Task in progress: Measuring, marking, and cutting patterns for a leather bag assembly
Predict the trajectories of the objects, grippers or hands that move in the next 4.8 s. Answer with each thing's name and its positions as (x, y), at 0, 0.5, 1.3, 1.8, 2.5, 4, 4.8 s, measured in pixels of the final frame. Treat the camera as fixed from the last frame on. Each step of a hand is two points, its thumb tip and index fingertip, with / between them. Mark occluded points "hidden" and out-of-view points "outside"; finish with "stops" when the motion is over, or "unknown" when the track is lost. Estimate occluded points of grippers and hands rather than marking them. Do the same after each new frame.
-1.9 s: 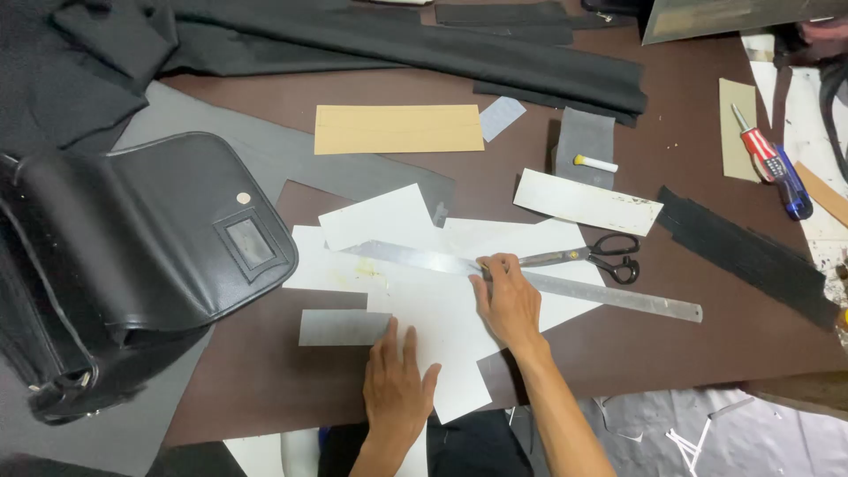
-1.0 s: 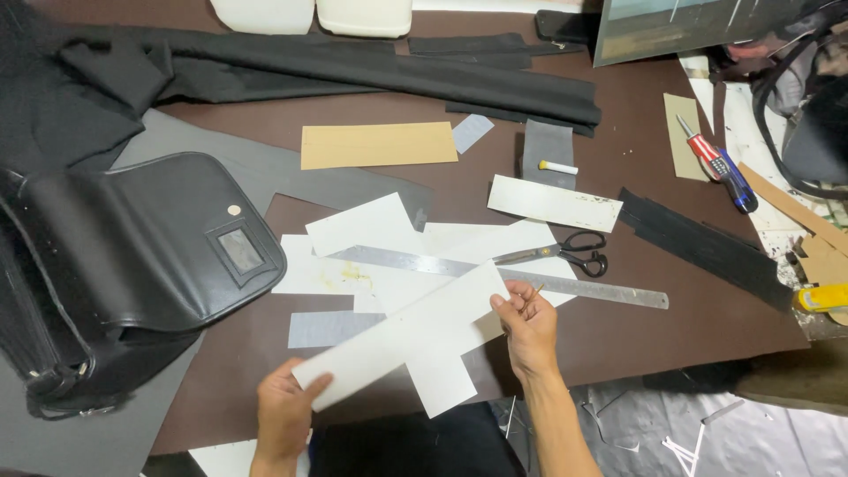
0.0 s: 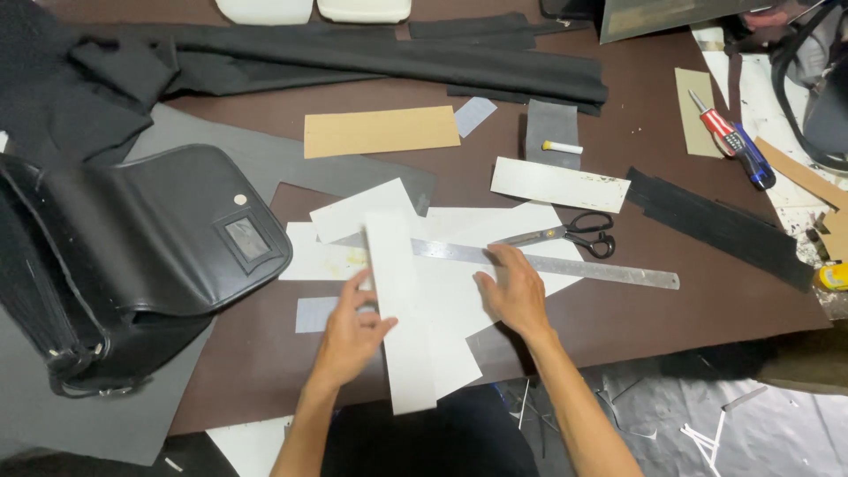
long white paper strip: (399, 311) (407, 351) stops
steel ruler: (504, 260) (506, 254) (485, 271) (477, 276) (474, 273) (481, 273) (481, 273)
thin yellow pen refill: (486, 283) (474, 249) hidden hidden (458, 281) (463, 275) (464, 274)
left hand: (393, 325)/(364, 271) (400, 361)/(392, 317) (418, 350)/(400, 302) (420, 360)/(391, 283) (414, 334)/(384, 275) stops
right hand: (479, 276)/(488, 249) (478, 256)/(471, 240) (470, 281)/(457, 264) (452, 282)/(451, 272) (449, 271)/(453, 265) (449, 270)/(459, 262) (450, 270)/(461, 262)

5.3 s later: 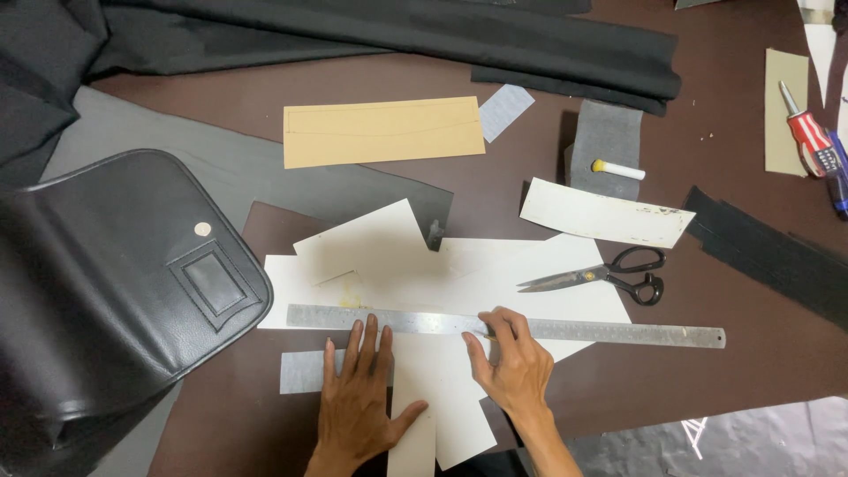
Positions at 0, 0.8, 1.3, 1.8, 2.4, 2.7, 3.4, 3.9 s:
thin yellow pen refill: (485, 337) (484, 335) (485, 335) (484, 335) (496, 286) (425, 288) (439, 294) hidden
left hand: (428, 399)/(387, 329) (430, 400)/(386, 328) (429, 401)/(387, 328) (426, 403)/(400, 325) (427, 402)/(406, 326) (426, 401)/(407, 326) (425, 403)/(408, 325) (433, 401)/(402, 333)
right hand: (470, 331)/(482, 317) (469, 331)/(482, 318) (468, 331)/(482, 318) (467, 331)/(482, 317) (485, 286)/(460, 302) (419, 293)/(414, 298) (441, 297)/(435, 302) (458, 346)/(464, 317)

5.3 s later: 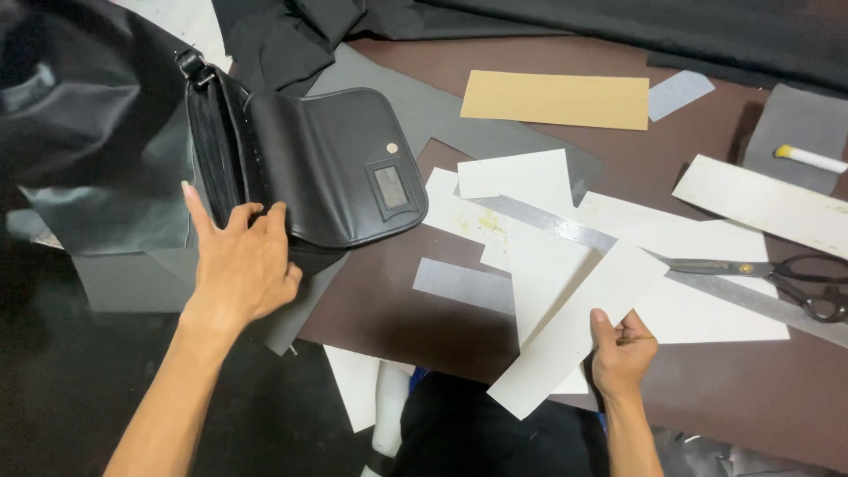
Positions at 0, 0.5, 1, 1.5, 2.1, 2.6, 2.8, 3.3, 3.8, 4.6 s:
long white paper strip: (578, 330) (575, 327) (565, 327) (553, 275) stops
thin yellow pen refill: hidden hidden hidden (371, 227) (325, 147) (343, 155) (347, 161) (310, 185) (321, 192) (258, 262)
black leather bag: (292, 172) (287, 174) (296, 161) (300, 166) (292, 146) (301, 147) (301, 150) (300, 152) (306, 154) (314, 169)
left hand: (289, 261)/(274, 202) (312, 254)/(274, 201) (323, 207)/(319, 179) (280, 210)/(272, 174) (285, 253)/(268, 232) (290, 254)/(284, 233) (289, 252)/(283, 233) (272, 246)/(196, 202) (266, 247)/(217, 209) (238, 269)/(218, 256)
right hand: (598, 313)/(599, 326) (591, 312)/(595, 328) (582, 300)/(613, 331) (382, 227)/(361, 177) (343, 114)/(348, 123) (361, 124)/(363, 132) (365, 129)/(362, 134) (331, 147)/(333, 154) (343, 153)/(341, 158) (286, 211)/(293, 213)

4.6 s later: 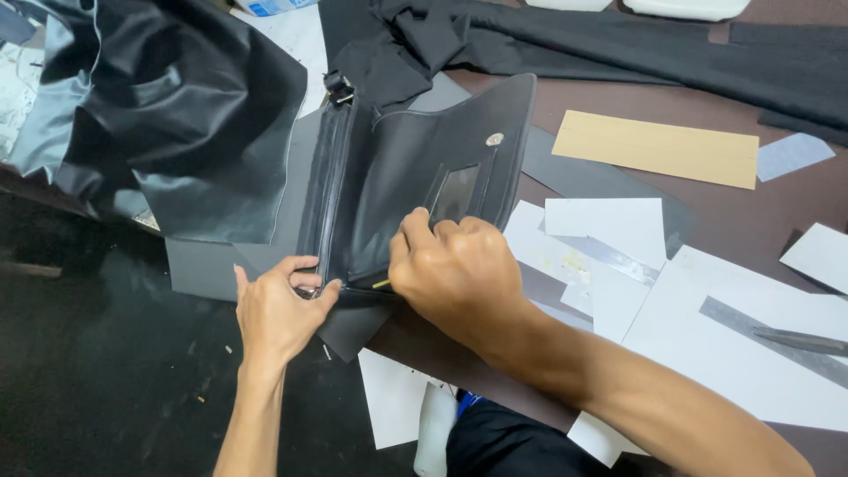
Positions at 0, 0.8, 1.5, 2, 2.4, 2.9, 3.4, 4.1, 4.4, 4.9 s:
thin yellow pen refill: (382, 284) (387, 307) (388, 311) (392, 312) (410, 335) (380, 366) stops
black leather bag: (404, 192) (417, 205) (417, 206) (420, 207) (423, 213) (426, 235) stops
left hand: (337, 282)/(318, 266) (335, 300)/(315, 257) (337, 298)/(314, 256) (335, 298)/(314, 254) (337, 277)/(341, 246) (407, 126)/(402, 118) (403, 119)/(392, 114) stops
right hand: (415, 239)/(418, 241) (412, 267)/(422, 266) (420, 267)/(427, 269) (424, 271)/(433, 276) (443, 279)/(432, 271) (425, 301)/(433, 310) (433, 297)/(431, 294) (436, 304)/(434, 301) (436, 308)/(434, 303) (439, 312)/(437, 311)

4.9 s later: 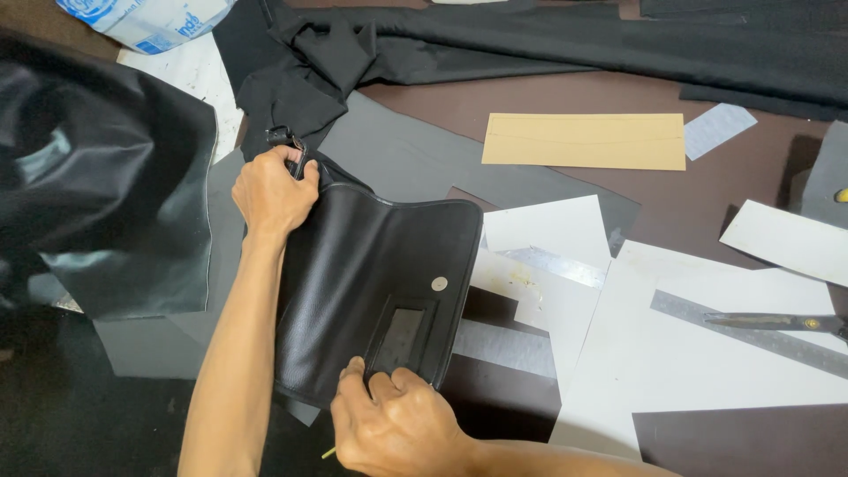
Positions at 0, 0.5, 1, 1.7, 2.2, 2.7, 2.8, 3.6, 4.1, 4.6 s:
long white paper strip: (608, 355) (608, 355) (608, 355) (608, 355) (599, 359) (586, 355) (579, 364) (429, 384) (422, 402) (459, 407)
black-handled scissors: (812, 323) (812, 323) (812, 323) (812, 323) (812, 323) (812, 323) (812, 323) (833, 320) (839, 341) (697, 450)
thin yellow pen refill: (329, 453) (397, 360) (531, 365) (687, 370) (692, 363) (695, 361) (714, 358) (732, 403) stops
black leather bag: (358, 284) (325, 250) (316, 243) (316, 258) stops
left hand: (311, 164)/(301, 163) (248, 155)/(235, 152) (282, 195)/(258, 168) (530, 422)/(528, 393) (598, 440)/(577, 377) (576, 408)/(560, 356) (567, 406)/(554, 361) (503, 415)/(481, 380) (494, 428)/(472, 384) (527, 442)/(507, 393)
right hand: (363, 399)/(364, 393) (427, 315)/(405, 307) (742, 417)/(777, 408) (704, 382)/(694, 365) (698, 375)/(700, 359) (694, 379)/(690, 368) (698, 380)/(699, 366) outside outside outside

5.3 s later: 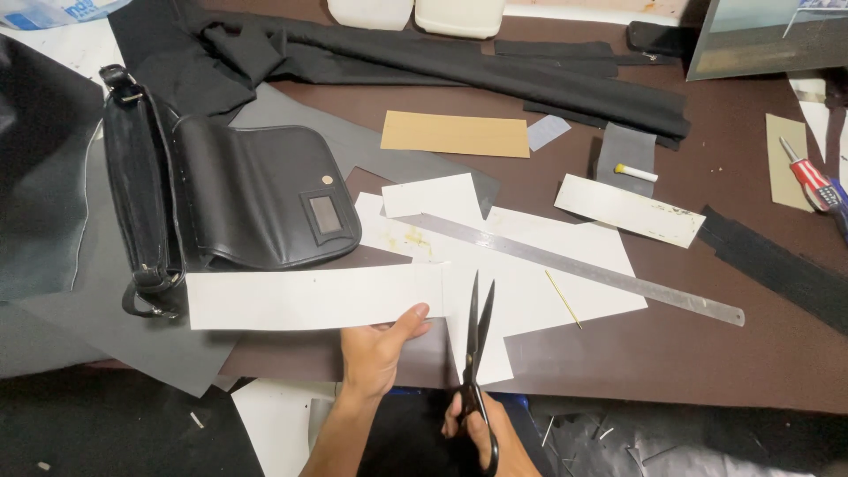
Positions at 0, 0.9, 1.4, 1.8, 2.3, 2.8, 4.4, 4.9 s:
long white paper strip: (318, 298) (340, 295) (340, 296) (337, 296) (340, 296) (352, 301) hidden hidden
black-handled scissors: (472, 371) (458, 376) (459, 373) (469, 368) (545, 345) (630, 303) (584, 315) (584, 315)
left hand: (423, 309)/(406, 283) (444, 311)/(424, 283) (444, 311)/(425, 283) (442, 313)/(420, 283) (441, 314)/(430, 292) (451, 326)/(439, 300) unknown
right hand: (471, 408)/(450, 418) (450, 415)/(450, 427) (451, 414)/(451, 426) (465, 411)/(452, 422) (524, 369)/(523, 403) (616, 338)/(640, 361) (840, 265)/outside outside

